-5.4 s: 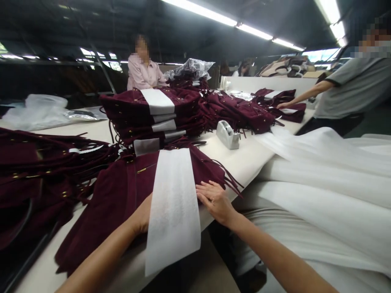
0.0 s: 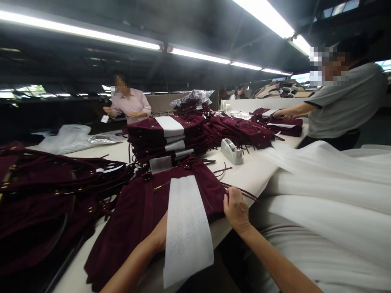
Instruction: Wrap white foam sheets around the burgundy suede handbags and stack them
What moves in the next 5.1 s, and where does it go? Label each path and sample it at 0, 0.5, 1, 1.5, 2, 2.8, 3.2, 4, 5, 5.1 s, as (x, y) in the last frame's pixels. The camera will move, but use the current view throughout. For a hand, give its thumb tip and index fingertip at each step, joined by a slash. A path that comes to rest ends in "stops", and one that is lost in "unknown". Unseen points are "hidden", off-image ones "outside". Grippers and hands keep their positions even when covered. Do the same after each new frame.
burgundy suede handbag: (160, 205) (156, 207) (151, 209) (162, 216) (162, 213) (163, 212) (163, 211) stops
right hand: (228, 195)/(226, 193) (166, 189)/(162, 178) (161, 199)/(156, 192) (163, 198)/(158, 192) (163, 197)/(158, 192) stops

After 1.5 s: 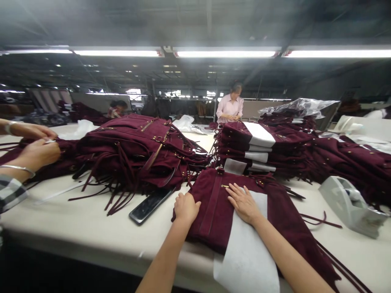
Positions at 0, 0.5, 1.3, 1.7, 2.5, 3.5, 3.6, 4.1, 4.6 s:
white foam strip: (247, 243) (246, 237) (246, 234) (245, 236) (247, 237) (248, 243) (247, 244) (246, 247) (253, 253)
left hand: (197, 202)/(189, 199) (198, 198)/(198, 194) (179, 207)/(178, 210) (177, 209)/(177, 212) (203, 173)/(200, 174) (211, 184)/(208, 176) (212, 184)/(209, 176) (236, 206)/(239, 201) (237, 216)/(239, 215)
right hand: (229, 198)/(225, 189) (229, 197)/(225, 189) (230, 197)/(225, 189) (231, 197)/(226, 189) (232, 197)/(226, 189) (232, 197)/(226, 189) (232, 197)/(226, 189) (238, 195)/(231, 188) (255, 214)/(274, 194)

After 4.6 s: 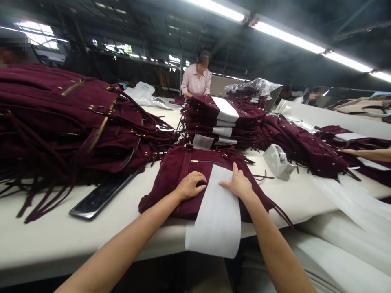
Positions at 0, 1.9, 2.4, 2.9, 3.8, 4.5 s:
white foam strip: (218, 212) (265, 237) (211, 185) (209, 187) (208, 187) (212, 178)
left hand: (206, 187)/(208, 185) (242, 261)/(265, 276) (210, 175)/(213, 177) (208, 167)/(215, 163) (207, 171)/(209, 171) (209, 173)/(211, 174)
right hand: (221, 182)/(236, 163) (226, 178)/(226, 175) (223, 188)/(222, 189) (219, 216)/(218, 207) (213, 153)/(217, 153) (207, 138)/(208, 142)

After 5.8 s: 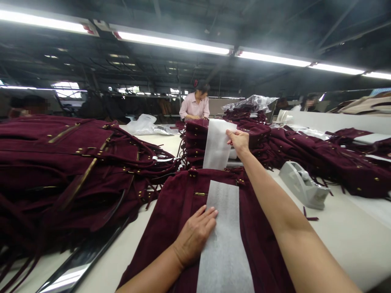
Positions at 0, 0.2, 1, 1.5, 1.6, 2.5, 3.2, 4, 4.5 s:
burgundy suede handbag: (211, 232) (211, 232) (211, 232) (211, 232) (211, 232) (211, 232) (216, 238) (215, 232) (212, 234)
white foam strip: (222, 220) (223, 224) (220, 232) (219, 236) (220, 236) (216, 236) (214, 236) (216, 236) (219, 237)
left hand: (213, 225)/(218, 223) (212, 223)/(218, 220) (210, 223)/(219, 217) (209, 225)/(217, 228) (209, 224)/(215, 229) (210, 218)/(207, 217) (228, 237)/(227, 214) stops
right hand: (226, 130)/(227, 135) (231, 132)/(234, 138) (237, 224)/(227, 218) (230, 238)/(221, 237) (231, 240)/(220, 241) (235, 247)/(230, 254) (310, 265)/(311, 250) outside/(316, 274) (313, 270)/(306, 286)

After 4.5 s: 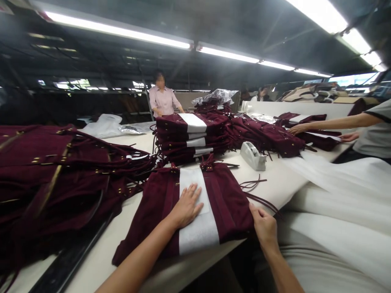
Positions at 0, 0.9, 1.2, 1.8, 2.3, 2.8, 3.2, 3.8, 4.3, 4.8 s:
piece of clear tape: hidden hidden hidden hidden hidden hidden (264, 156) (265, 168) (205, 206) (206, 209)
right hand: (251, 203)/(250, 216) (238, 185)/(242, 193) (241, 189)/(236, 178) (224, 193)/(226, 181) (257, 151)/(257, 153) unknown

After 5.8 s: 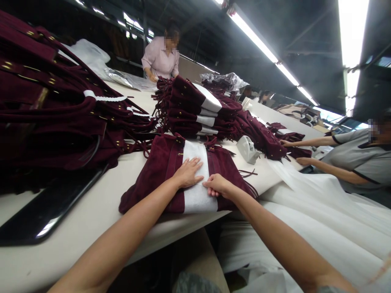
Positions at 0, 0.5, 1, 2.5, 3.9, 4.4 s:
piece of clear tape: hidden hidden hidden (258, 158) (191, 178) hidden
left hand: (203, 177)/(203, 163) (201, 174)/(203, 164) (195, 171)/(202, 164) (196, 169)/(201, 162) (192, 173)/(202, 162) (191, 173)/(202, 162)
right hand: (203, 185)/(207, 184) (207, 190)/(212, 191) (222, 164)/(220, 157) (259, 157)/(258, 161) (193, 176)/(194, 178) unknown

